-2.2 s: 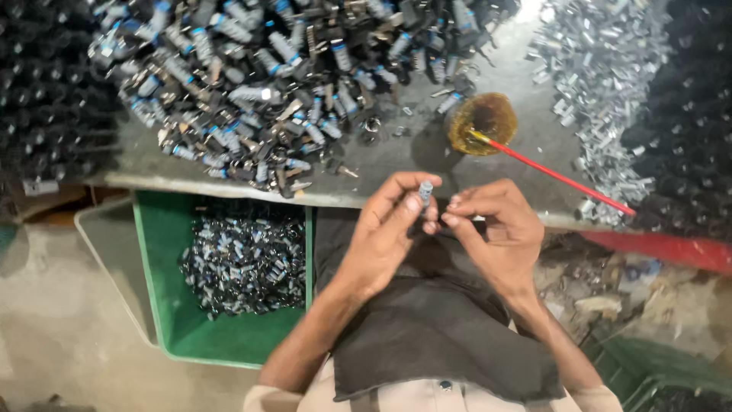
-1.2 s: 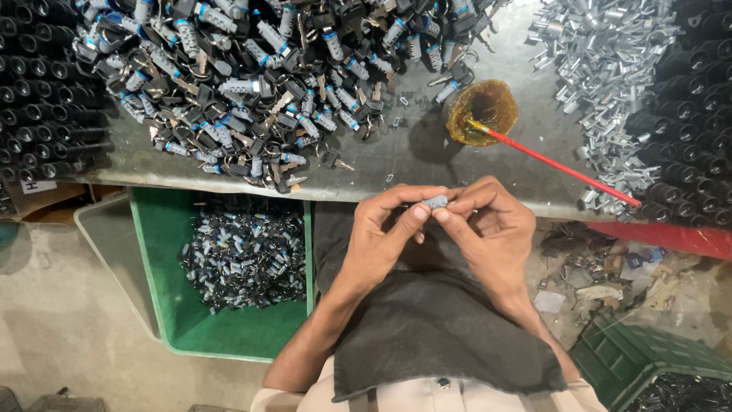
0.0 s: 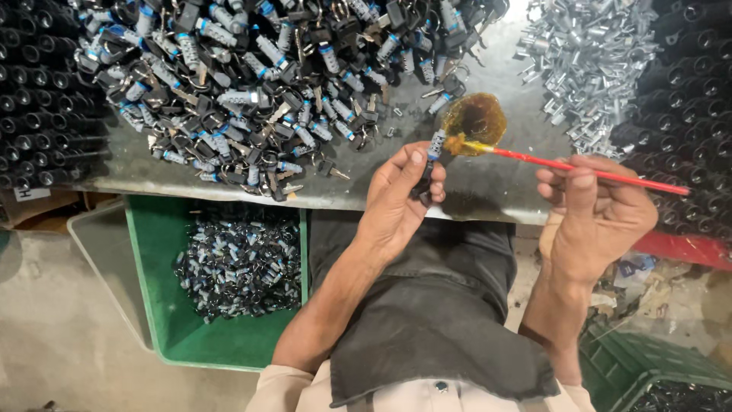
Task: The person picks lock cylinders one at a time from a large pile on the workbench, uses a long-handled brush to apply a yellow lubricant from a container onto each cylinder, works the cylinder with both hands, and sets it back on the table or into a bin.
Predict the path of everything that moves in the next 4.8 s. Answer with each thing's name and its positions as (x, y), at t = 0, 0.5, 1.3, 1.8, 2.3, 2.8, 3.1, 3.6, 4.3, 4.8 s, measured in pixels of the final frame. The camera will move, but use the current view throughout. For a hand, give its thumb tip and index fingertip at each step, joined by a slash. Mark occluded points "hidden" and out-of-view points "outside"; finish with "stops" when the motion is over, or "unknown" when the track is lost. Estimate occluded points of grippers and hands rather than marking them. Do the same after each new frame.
red long-handled brush: (570, 168) (577, 180) (566, 114) stops
grey lock cylinder with keys: (435, 149) (452, 210) hidden hidden hidden hidden hidden hidden hidden hidden
grey lock cylinder with keys: hidden hidden (323, 112) (375, 170) (412, 212) (416, 190) (412, 194) (423, 204) (402, 186) (378, 185)
left hand: (418, 155)/(432, 150) (443, 215)/(448, 199) (325, 115)/(323, 109) (413, 192)/(419, 213) (433, 219)/(430, 225) (426, 190)/(416, 193) (417, 199)/(432, 185) (412, 210)/(427, 200) (397, 191)/(406, 182) (376, 192)/(381, 179)
right hand: (584, 167)/(578, 164) (580, 171)/(579, 167) (447, 227)/(439, 205) (462, 225)/(466, 216) (441, 229)/(446, 221) (440, 208)/(439, 199) (444, 208)/(453, 200) (434, 215)/(441, 208) (452, 191)/(447, 177) (406, 225)/(407, 195)

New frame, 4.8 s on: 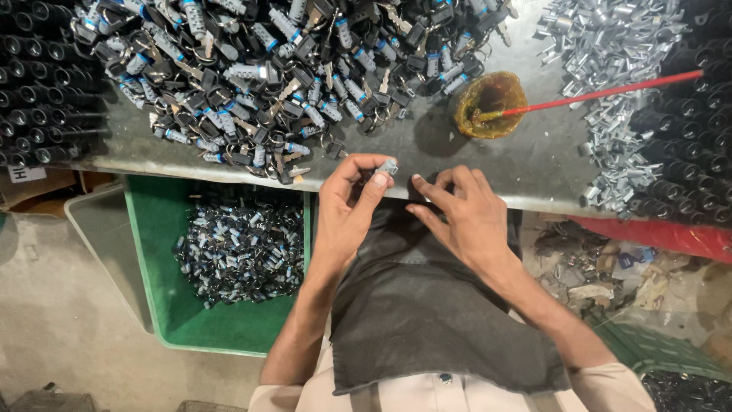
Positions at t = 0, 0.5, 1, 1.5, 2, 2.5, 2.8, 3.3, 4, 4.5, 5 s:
red long-handled brush: (589, 96) (589, 96) (589, 96) (589, 96) (589, 96) (589, 147) (578, 151) (593, 99) stops
grey lock cylinder with keys: (385, 169) (387, 176) (415, 190) (418, 197) (435, 209) (447, 139) (451, 179) hidden hidden hidden hidden
grey lock cylinder with keys: hidden hidden hidden hidden hidden hidden hidden hidden (433, 194) (438, 199) (450, 190)
left hand: (384, 177)/(389, 163) (382, 182)/(391, 173) (405, 197)/(413, 184) (407, 201)/(420, 191) (418, 212)/(437, 204) (427, 148)/(441, 142) (439, 179)/(447, 171) (363, 109)/(371, 88) (422, 201)/(432, 186) (432, 211)/(423, 195) (438, 203)/(433, 188)
right hand: (413, 211)/(415, 180) (416, 208)/(413, 182) (422, 205)/(432, 201) (426, 211)/(435, 203) (481, 183)/(501, 162) (587, 139)/(586, 135) (563, 150)/(559, 150) (435, 204)/(436, 170) (442, 206)/(456, 200) (447, 211)/(460, 207) (552, 144)/(546, 125)

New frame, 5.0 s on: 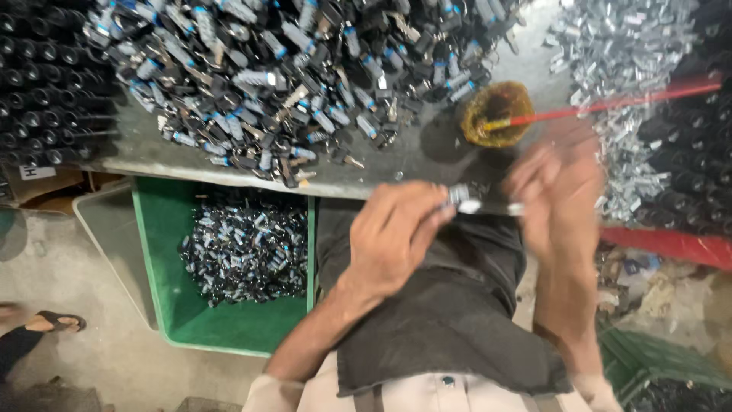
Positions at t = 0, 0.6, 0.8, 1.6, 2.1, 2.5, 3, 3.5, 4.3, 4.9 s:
red long-handled brush: (600, 105) (579, 120) (602, 157) (592, 75) stops
grey lock cylinder with keys: (455, 197) (450, 143) (451, 141) hidden hidden hidden hidden hidden hidden hidden
grey lock cylinder with keys: hidden hidden hidden hidden (368, 172) (396, 229) (421, 214) (434, 183) (444, 207) (444, 202)
left hand: (443, 210)/(439, 195) (443, 158)/(440, 140) (446, 158)/(440, 140) (364, 112)/(366, 100) (360, 155)/(377, 166) (403, 201)/(404, 213) (446, 225)/(443, 225) (438, 187)/(439, 177) (434, 207)/(447, 199) (435, 206)/(442, 196)
right hand: (559, 153)/(553, 133) (561, 127)/(565, 120) (585, 143)/(581, 141) (488, 187)/(492, 168) (464, 219)/(468, 197) (470, 218)/(475, 210) (455, 236)/(462, 229) (459, 208)/(470, 202) (449, 217)/(465, 195) (474, 215)/(456, 222)

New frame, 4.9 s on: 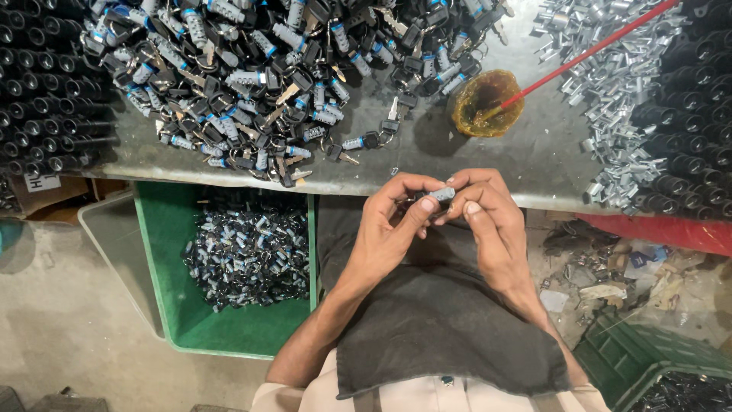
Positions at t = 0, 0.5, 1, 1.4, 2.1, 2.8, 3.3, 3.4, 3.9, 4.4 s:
grey lock cylinder with keys: (355, 143) (355, 143) (355, 143) (355, 143) (333, 155) (397, 181) (393, 175) (392, 181) (412, 190) (421, 193)
left hand: (431, 200)/(439, 190) (431, 204)/(439, 194) (431, 208)/(439, 201) (340, 237)/(340, 222) (323, 155)/(326, 149) (402, 180)/(424, 179) (394, 178)/(420, 171) (393, 186)/(416, 177) (408, 193)/(422, 180) (412, 196)/(426, 187)
right hand: (471, 207)/(454, 215) (471, 202)/(451, 214) (468, 193)/(453, 201) (484, 188)/(480, 159) (481, 171)/(478, 143) (478, 165)/(475, 135) (436, 209)/(435, 170) (438, 206)/(435, 187) (440, 199)/(445, 189) (430, 205)/(438, 199)

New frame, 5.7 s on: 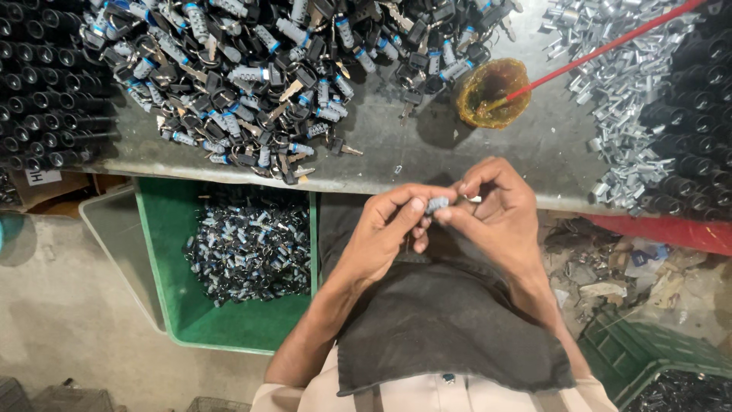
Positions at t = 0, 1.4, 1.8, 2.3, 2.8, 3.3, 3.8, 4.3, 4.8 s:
red long-handled brush: (594, 54) (593, 88) (579, 63) stops
grey lock cylinder with keys: hidden hidden hidden hidden hidden (415, 140) (376, 190) (432, 204) (441, 181)
left hand: (426, 199)/(451, 196) (475, 16)/outside (468, 31)/(468, 31) (394, 120)/(404, 105) (424, 124)/(423, 118) (413, 155)/(412, 137) (376, 200)/(387, 186) (425, 217)/(433, 201) (430, 193)/(436, 180)
right hand: (445, 208)/(469, 183) (541, 125)/(545, 107) (541, 134)/(528, 84) (528, 92)/(495, 33) (506, 187)/(500, 167) (454, 192)/(457, 170) (442, 208)/(439, 195) (446, 214)/(454, 206) (549, 101)/(583, 64)

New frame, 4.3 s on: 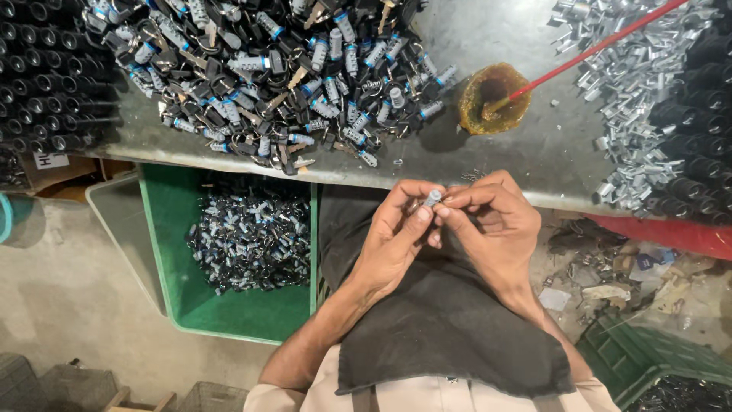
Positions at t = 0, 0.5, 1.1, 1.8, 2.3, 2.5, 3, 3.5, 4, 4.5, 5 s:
red long-handled brush: (586, 55) (586, 55) (620, 158) (584, 119) (584, 119) (584, 119) (584, 119) (584, 119) (595, 156) (581, 112) (573, 65)
grey lock cylinder with keys: (432, 199) (442, 176) (463, 148) hidden hidden hidden hidden hidden hidden hidden hidden
grey lock cylinder with keys: hidden hidden hidden hidden (376, 146) (419, 179) (447, 190) (445, 195) (452, 138) hidden hidden
left hand: (425, 212)/(433, 196) (430, 188)/(437, 175) (438, 159)/(453, 155) (395, 180)/(387, 164) (389, 158)/(375, 142) (408, 183)/(422, 176) (435, 200)/(447, 190) (428, 206)/(439, 189) (430, 147)/(444, 146) (368, 171)/(372, 160) (380, 129)/(368, 109)
right hand: (446, 210)/(455, 202) (555, 97)/(592, 60) (609, 155)/(604, 156) (522, 193)/(484, 172) (515, 210)/(509, 190) (512, 210)/(513, 199) (457, 201)/(466, 195) (512, 174)/(556, 134) (621, 152)/(617, 150) (567, 141)/(561, 132) (463, 210)/(461, 184)

